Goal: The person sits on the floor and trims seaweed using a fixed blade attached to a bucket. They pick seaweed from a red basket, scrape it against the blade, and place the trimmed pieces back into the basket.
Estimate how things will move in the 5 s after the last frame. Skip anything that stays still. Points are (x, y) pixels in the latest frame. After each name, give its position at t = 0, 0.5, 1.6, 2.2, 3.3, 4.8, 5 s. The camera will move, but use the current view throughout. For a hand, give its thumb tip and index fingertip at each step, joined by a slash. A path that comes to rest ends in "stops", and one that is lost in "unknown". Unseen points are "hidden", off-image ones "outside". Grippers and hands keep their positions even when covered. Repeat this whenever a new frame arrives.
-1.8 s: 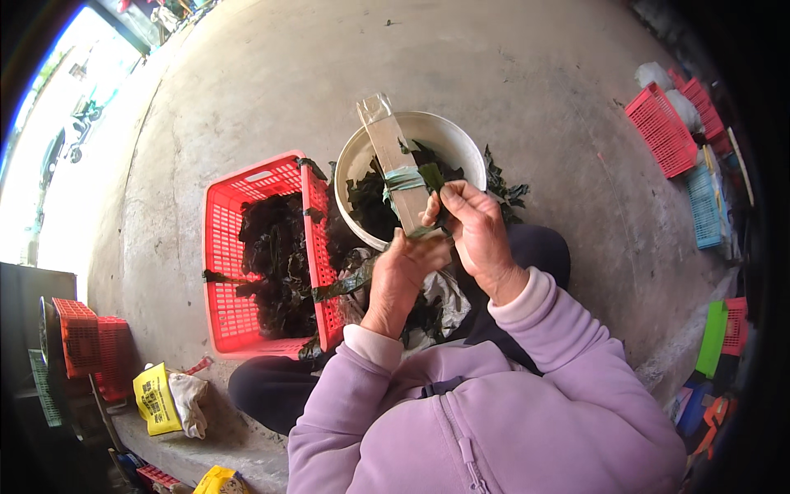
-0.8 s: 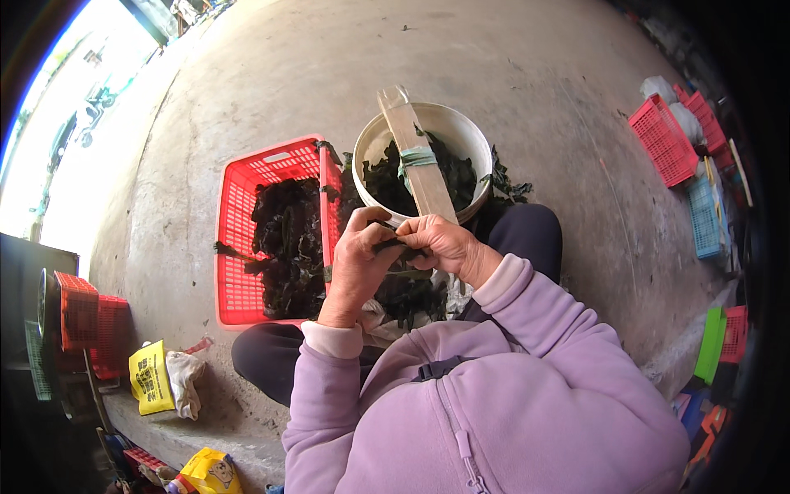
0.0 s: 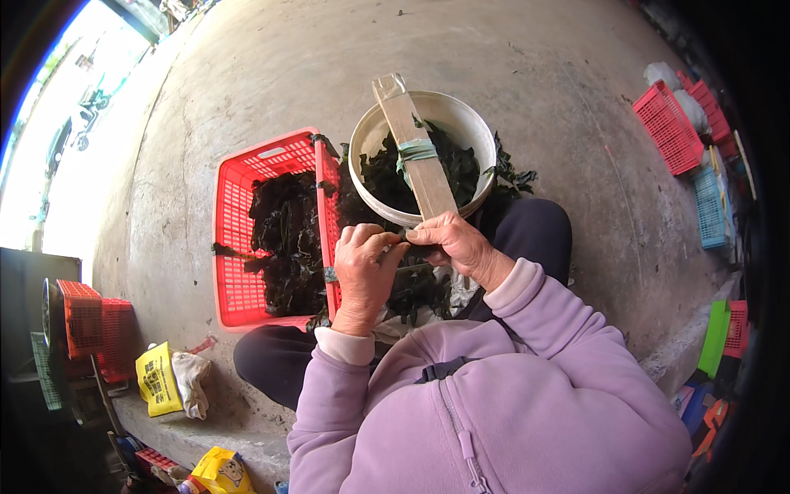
dark green seaweed strip: (405, 240) (400, 210) (408, 158) (430, 186) (368, 259) (390, 247) (405, 198)
left hand: (401, 247)/(393, 243) (339, 211)/(348, 213) (373, 154)/(369, 159) (386, 201)/(395, 208) (375, 256)/(366, 245) (330, 218)/(336, 213) (341, 203)/(342, 191)
right hand: (412, 234)/(416, 247) (431, 202)/(438, 204) (414, 147)/(419, 150) (435, 148)/(434, 151) (369, 247)/(372, 251) (409, 228)/(410, 227) (422, 190)/(426, 203)

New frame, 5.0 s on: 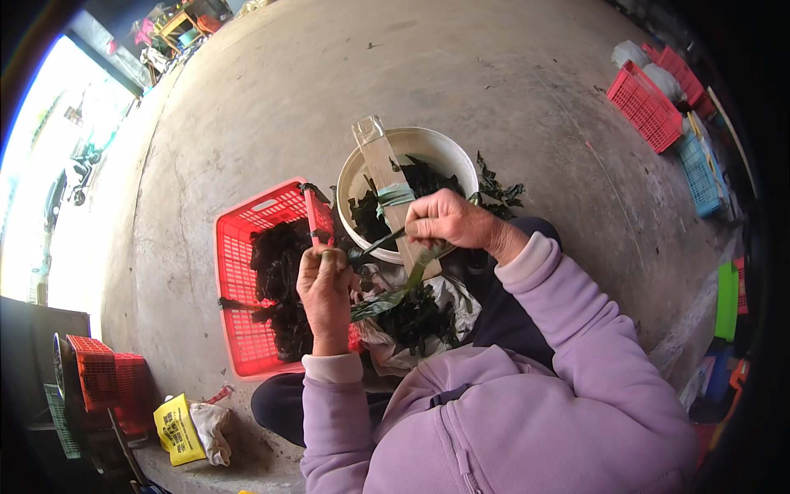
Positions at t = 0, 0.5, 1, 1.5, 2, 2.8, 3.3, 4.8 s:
dark green seaweed strip: (393, 242) (381, 200) (427, 230) (405, 257) (397, 280) (402, 302) (397, 291) (439, 203)
left hand: (334, 254)/(332, 242) (354, 211)/(349, 209) (371, 228)/(374, 234) (366, 268)/(383, 256) (394, 298)/(392, 290) (393, 306)/(392, 291) (373, 290)/(371, 290) (430, 252)/(467, 258)
right hand: (407, 232)/(414, 243) (392, 191)/(400, 194) (412, 182)/(415, 189) (437, 234)/(420, 241) (396, 274)/(383, 279) (406, 297)/(400, 320) (408, 291)/(406, 289) (451, 199)/(441, 215)

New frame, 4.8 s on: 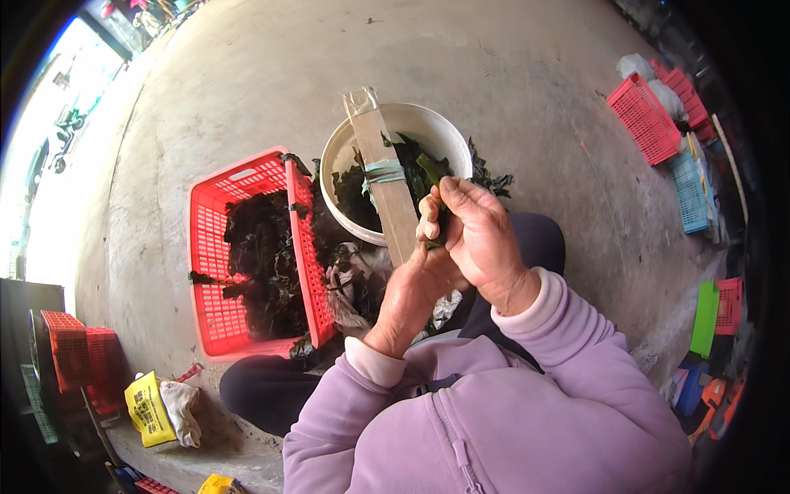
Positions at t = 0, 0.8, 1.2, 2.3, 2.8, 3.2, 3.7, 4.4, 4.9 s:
dark green seaweed strip: (436, 185) (386, 271) (392, 298) (374, 202) (385, 153) (410, 211) (339, 263) (302, 278) (303, 275)
left hand: (420, 237)/(458, 247) (389, 290)/(383, 276) (382, 294)/(378, 274) (345, 213)/(342, 210) (349, 194)/(341, 185) (414, 237)/(410, 223) (328, 286)/(335, 282) (300, 308)/(285, 263) (315, 294)/(318, 291)
right hand: (451, 182)/(438, 198) (395, 265)/(392, 268) (407, 292)/(404, 300) (399, 194)/(404, 194) (390, 154)/(398, 162) (420, 165)/(413, 176) (355, 198)/(353, 212) (301, 245)/(306, 260) (292, 234)/(294, 245)

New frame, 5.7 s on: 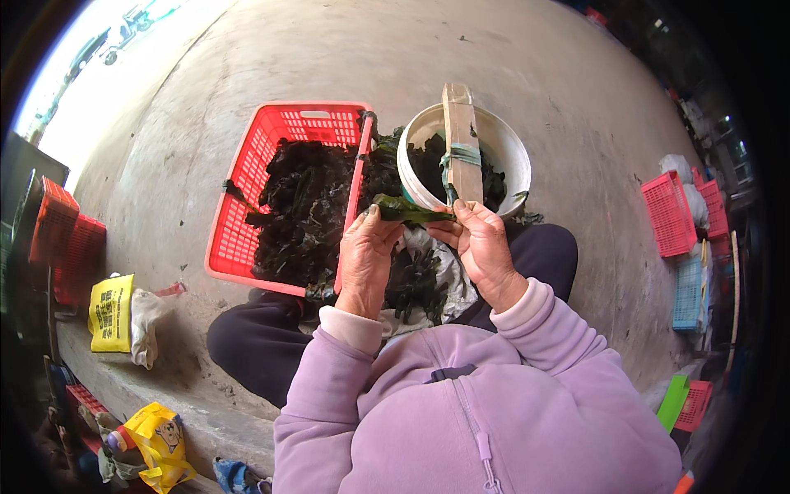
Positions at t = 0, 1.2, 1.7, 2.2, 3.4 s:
dark green seaweed strip: (411, 212) (446, 248) (437, 224) (455, 198) (463, 234)
left hand: (375, 208)/(387, 205) (445, 247)/(443, 232) (404, 207)/(413, 208) (430, 202)/(426, 197) (456, 252)/(458, 244)
right hand: (457, 199)/(448, 206) (462, 243)/(465, 254) (460, 230)/(458, 236) (483, 197)/(480, 198) (478, 227)/(480, 224)

